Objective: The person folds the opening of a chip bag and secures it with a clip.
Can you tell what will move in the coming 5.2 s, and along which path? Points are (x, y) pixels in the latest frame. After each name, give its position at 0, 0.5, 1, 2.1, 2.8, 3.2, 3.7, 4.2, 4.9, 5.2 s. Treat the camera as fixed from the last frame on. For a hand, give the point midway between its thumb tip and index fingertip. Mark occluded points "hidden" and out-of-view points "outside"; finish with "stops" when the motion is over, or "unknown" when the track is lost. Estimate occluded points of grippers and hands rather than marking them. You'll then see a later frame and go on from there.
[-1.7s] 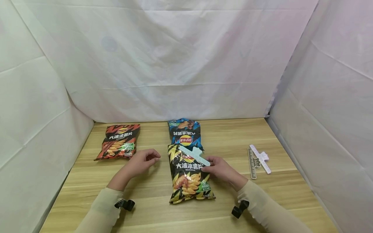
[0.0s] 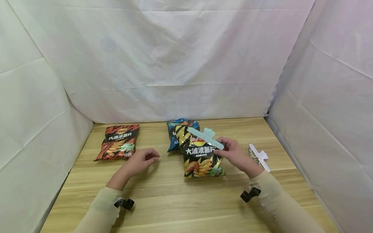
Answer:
yellow and black chip bag with light blue clip: (200, 153) (216, 134) (227, 121) (237, 117) (235, 127) (235, 129) (235, 136) stops
left hand: (157, 159) (157, 160) (157, 159) (158, 158) (157, 158) (158, 157) (158, 157) (158, 157) (161, 143) (161, 133)
right hand: (214, 150) (231, 132) (242, 122) (251, 119) (248, 127) (250, 127) (250, 129) (251, 126) (224, 123) (213, 125)

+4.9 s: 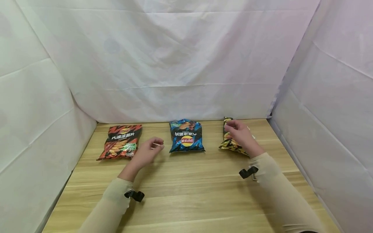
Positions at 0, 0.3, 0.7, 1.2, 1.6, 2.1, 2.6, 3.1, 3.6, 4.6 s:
blue and black chip bag: (186, 135) (186, 135) (186, 135) (186, 135) (187, 136) (187, 135) (187, 135) (187, 135) (187, 138) (187, 143)
left hand: (163, 144) (164, 133) (164, 127) (167, 123) (171, 124) (174, 127) (175, 124) (175, 124) (179, 129) (178, 137)
right hand: (226, 124) (215, 126) (209, 125) (204, 124) (202, 125) (198, 127) (198, 127) (198, 128) (199, 135) (200, 143)

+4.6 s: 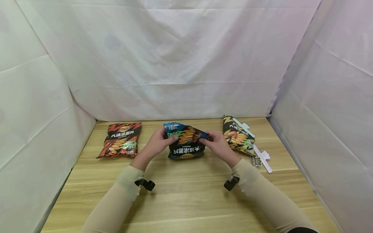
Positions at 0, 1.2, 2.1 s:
left hand: (178, 135) (189, 129) (188, 128)

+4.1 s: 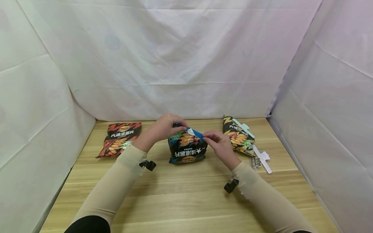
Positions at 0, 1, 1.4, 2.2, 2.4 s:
right hand: (204, 138) (203, 137) (203, 138) (215, 137) (227, 138)

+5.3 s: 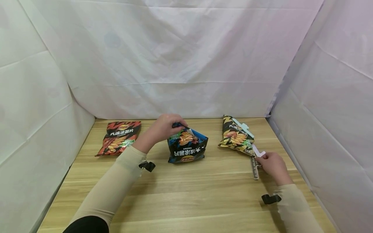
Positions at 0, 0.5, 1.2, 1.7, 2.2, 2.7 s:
transparent gray bag clip: (255, 165) (257, 164) (259, 155) (250, 147) (238, 143) (225, 141)
right hand: (260, 162) (264, 163) (266, 151) (256, 143) (243, 141) (229, 138)

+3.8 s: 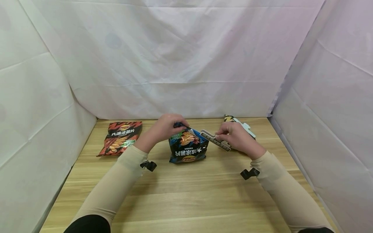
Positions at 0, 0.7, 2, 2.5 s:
transparent gray bag clip: (216, 140) (210, 138) (206, 137) (206, 137)
right hand: (218, 139) (211, 137) (206, 135) (206, 134)

